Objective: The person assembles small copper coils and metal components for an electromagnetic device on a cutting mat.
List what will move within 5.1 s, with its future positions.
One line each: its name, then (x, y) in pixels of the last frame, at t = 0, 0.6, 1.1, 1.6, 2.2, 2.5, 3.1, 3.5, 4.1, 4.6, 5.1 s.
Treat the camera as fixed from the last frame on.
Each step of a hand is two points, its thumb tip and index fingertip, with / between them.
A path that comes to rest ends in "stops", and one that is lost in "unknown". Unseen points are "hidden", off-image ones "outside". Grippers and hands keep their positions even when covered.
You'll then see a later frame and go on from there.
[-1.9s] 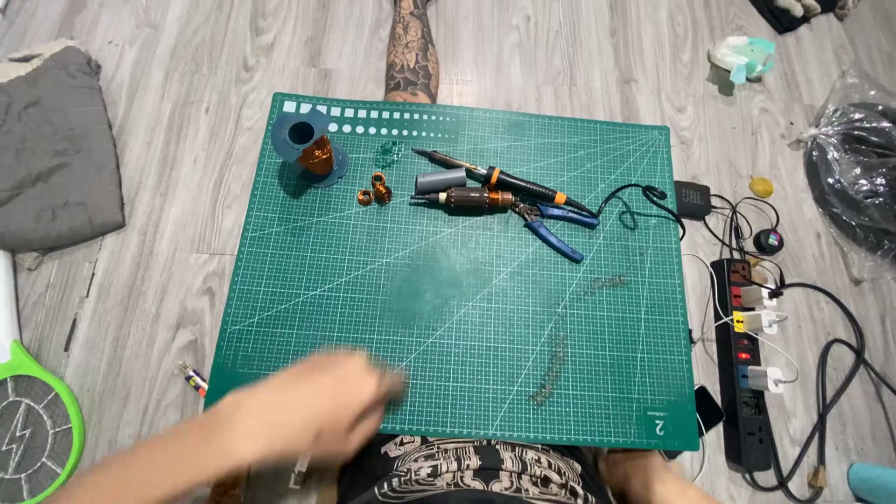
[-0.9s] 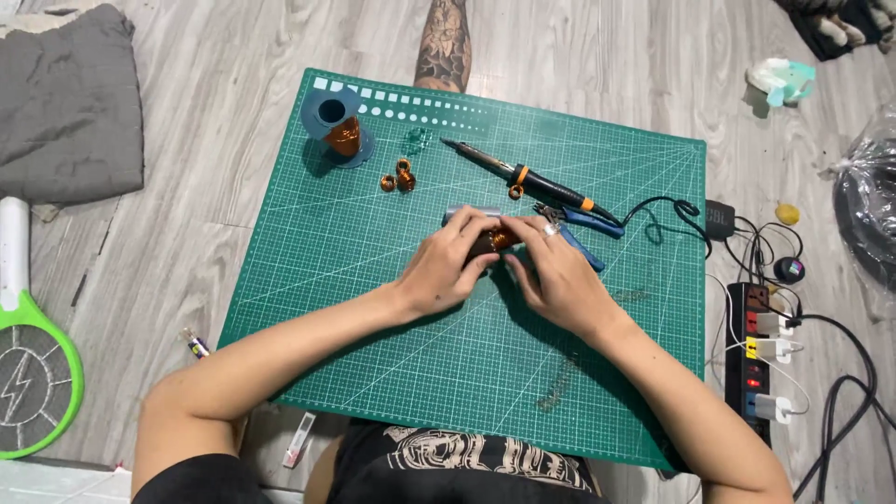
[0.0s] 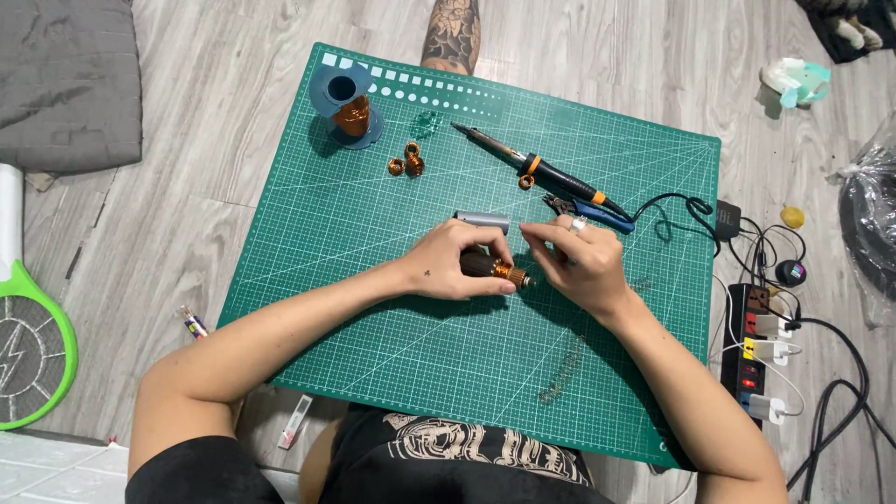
motor armature with copper windings: (491, 267) (490, 224) (491, 212) (493, 258) (502, 259) (493, 241) (505, 267) (503, 249) (491, 246) (500, 266) (480, 228)
thin curly strand of copper wire: (575, 356) (573, 354) (574, 348) (568, 365) (566, 364) (562, 363) (560, 359) (558, 363) (569, 353) stops
left hand: (509, 290)/(502, 263) (487, 233)/(506, 220) (489, 220)/(504, 222) (497, 271)/(518, 237) (495, 275)/(515, 244) (493, 251)/(504, 218) (501, 279)/(520, 244) (499, 256)/(509, 222) (492, 268)/(506, 236) (492, 277)/(506, 245) (496, 247)/(498, 214)
right hand: (530, 238)/(525, 225) (526, 249)/(516, 240) (520, 260)/(507, 246) (527, 251)/(514, 244) (529, 234)/(524, 224) (514, 264)/(516, 256) (531, 233)/(532, 227) (520, 264)/(516, 260) (527, 238)/(525, 228) (524, 257)/(521, 256) (518, 257)/(512, 248)

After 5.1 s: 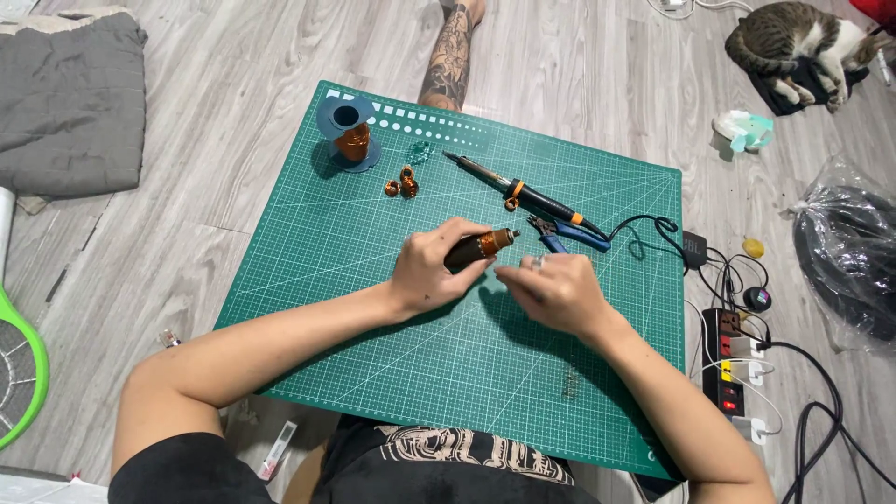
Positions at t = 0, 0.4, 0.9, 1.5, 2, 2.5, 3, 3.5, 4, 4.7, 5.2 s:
motor armature with copper windings: (477, 248) (495, 279) (490, 251) (499, 273) (489, 244) (493, 282) (503, 295) stops
black and orange soldering iron: (519, 190) (519, 190) (519, 190) (519, 190) (519, 190) (519, 190) (520, 188) (505, 181) (503, 185) stops
thin curly strand of copper wire: (570, 367) (568, 366) (573, 366) (551, 367) (547, 366) (538, 365) stops
left hand: (491, 267)/(493, 235) (489, 297)/(507, 259) (489, 279)/(505, 239) (497, 290)/(514, 246) (489, 265)/(496, 231) (500, 299)/(506, 250) (504, 312)/(508, 282) stops
right hand: (511, 278)/(505, 269) (522, 269)/(513, 264) (523, 270)/(514, 255) (527, 253)/(523, 246) (515, 272)/(511, 262) (515, 263)/(511, 253) (562, 207)/(560, 194) (545, 211)/(541, 184) (552, 215)/(527, 188) (548, 222)/(521, 188) (543, 215)/(524, 188)

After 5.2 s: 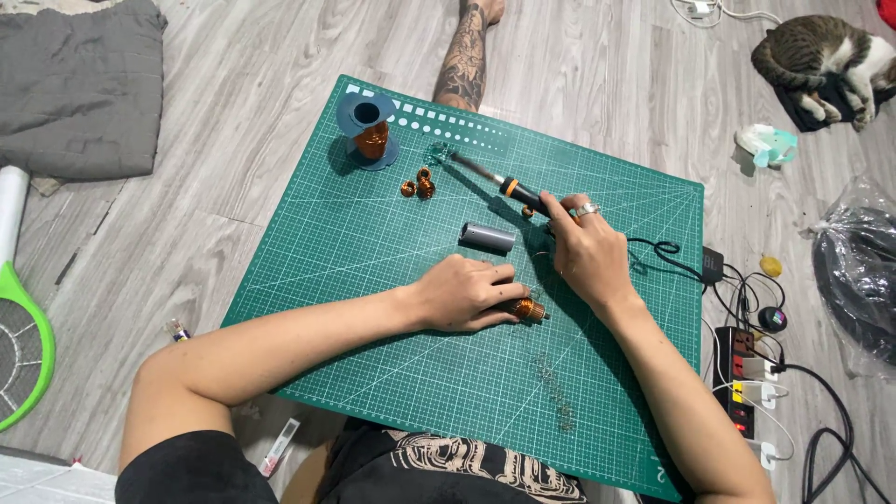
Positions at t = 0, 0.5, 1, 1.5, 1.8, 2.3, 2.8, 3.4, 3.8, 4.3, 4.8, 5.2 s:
motor armature with copper windings: (517, 307) (521, 308) (520, 309) (519, 309) (518, 311) (519, 309) (519, 309) (517, 309) (518, 303) (521, 306) (510, 281) (503, 250)
black and orange soldering iron: (515, 190) (517, 189) (531, 179) (521, 181) (511, 195) stops
thin curly strand of copper wire: (553, 386) (553, 386) (553, 386) (553, 386) (553, 386) (553, 386) (553, 386) (553, 386) (553, 386) (553, 386) (555, 405) (558, 402)
left hand: (513, 322)/(524, 293) (516, 326)/(524, 294) (515, 327)/(523, 293) (514, 326)/(522, 293) (514, 326)/(522, 293) (514, 327)/(521, 294) (516, 327)/(521, 295) (515, 327)/(521, 294) (516, 324)/(525, 291) (518, 322)/(525, 291) (521, 310)/(525, 268) (516, 269)/(507, 235)
right hand: (560, 223)/(542, 195) (559, 221)/(545, 194) (560, 221)/(554, 191) (554, 224)/(546, 195) (549, 227)/(539, 199) (551, 228)/(540, 203) (547, 229)/(539, 200) (541, 232)/(536, 200) (609, 241)/(587, 206) (538, 281)/(520, 261) (531, 278)/(520, 271) (522, 289)/(520, 282)

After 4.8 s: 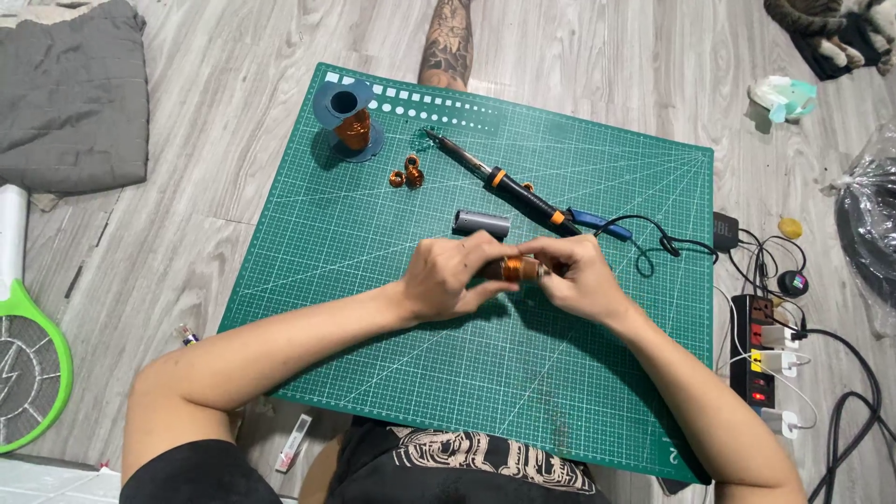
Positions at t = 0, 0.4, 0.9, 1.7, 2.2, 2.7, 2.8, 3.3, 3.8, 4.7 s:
motor armature with copper windings: (504, 269) (494, 238) (500, 272) (496, 241) (505, 257) (518, 271) (521, 275) (501, 238) (512, 262) (497, 232)
thin curly strand of copper wire: (554, 395) (555, 393) (561, 383) (557, 385) (552, 386) (556, 371) (557, 369) (556, 372) (538, 344) (495, 336)
left hand: (515, 299)/(516, 255) (509, 257)/(497, 221) (509, 282)/(505, 243) (507, 255)/(498, 220) (490, 274)/(511, 238) (504, 275)/(523, 246) (505, 274)/(528, 246) (492, 253)/(505, 211) (492, 266)/(519, 235) (494, 250)/(504, 206)
right hand: (527, 264)/(515, 257) (516, 276)/(513, 270) (554, 244)/(531, 227) (519, 278)/(503, 270) (533, 257)/(521, 256) (545, 242)/(536, 237) (545, 241)/(538, 232) (530, 266)/(520, 261) (545, 246)/(530, 241) (520, 268)/(505, 275)

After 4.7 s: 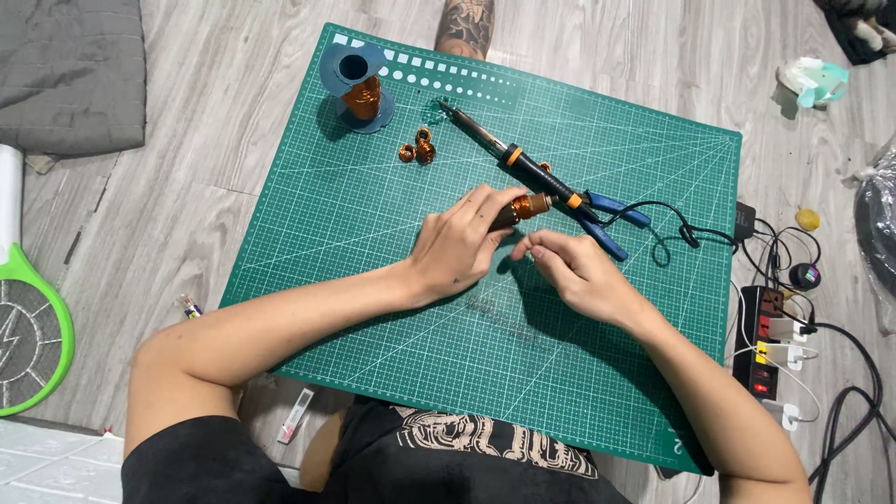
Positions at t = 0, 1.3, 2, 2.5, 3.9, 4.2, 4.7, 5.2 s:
motor armature with copper windings: (511, 213) (523, 221) (522, 221) (528, 242) (521, 218) (525, 238) (528, 244) (504, 206)
thin curly strand of copper wire: (504, 321) (505, 327) (504, 327) (503, 307) (510, 362) (530, 341) (548, 335) (553, 364)
left hand: (507, 231)/(520, 185) (503, 238)/(527, 198) (502, 238)/(527, 197) (499, 244)/(534, 215) (495, 231)/(534, 195) (499, 240)/(538, 209) (507, 247)/(546, 226) (490, 224)/(520, 181)
right hand: (534, 251)/(517, 258) (538, 256)/(526, 267) (539, 263)/(526, 269) (559, 233)/(552, 238) (532, 256)/(523, 273) (554, 248)/(545, 240) (533, 247)/(524, 227) (519, 252)/(498, 258)

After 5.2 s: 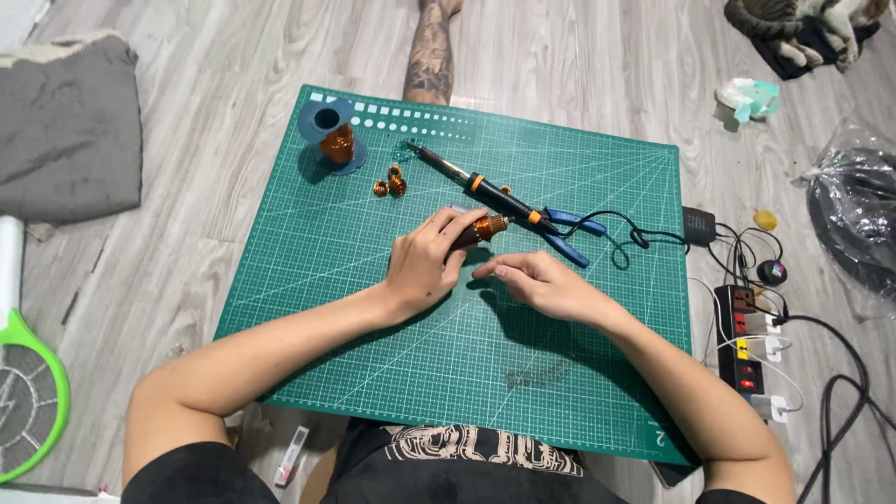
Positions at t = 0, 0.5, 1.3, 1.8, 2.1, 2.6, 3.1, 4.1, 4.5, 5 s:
motor armature with copper windings: (475, 232) (486, 258) (471, 227) (480, 239) (483, 241) (494, 267) (475, 232) (488, 241) (492, 252) (492, 248)
thin curly strand of copper wire: (538, 375) (535, 355) (521, 399) (518, 392) (517, 393) hidden hidden hidden hidden hidden
left hand: (464, 250)/(485, 209) (478, 269)/(503, 233) (468, 244)/(477, 202) (466, 256)/(489, 218) (468, 256)/(490, 219) (486, 280)/(506, 237) (475, 254)/(484, 215) (472, 256)/(489, 218) (477, 263)/(497, 229) (488, 269)/(505, 231)
right hand: (494, 273)/(476, 281) (510, 254)/(511, 254) (493, 266)/(474, 265) (499, 270)/(475, 264) (502, 270)/(476, 266) (530, 248)/(523, 243) (505, 266)/(497, 257) (513, 264)/(501, 261) (518, 257)/(512, 253) (516, 250)/(503, 238)

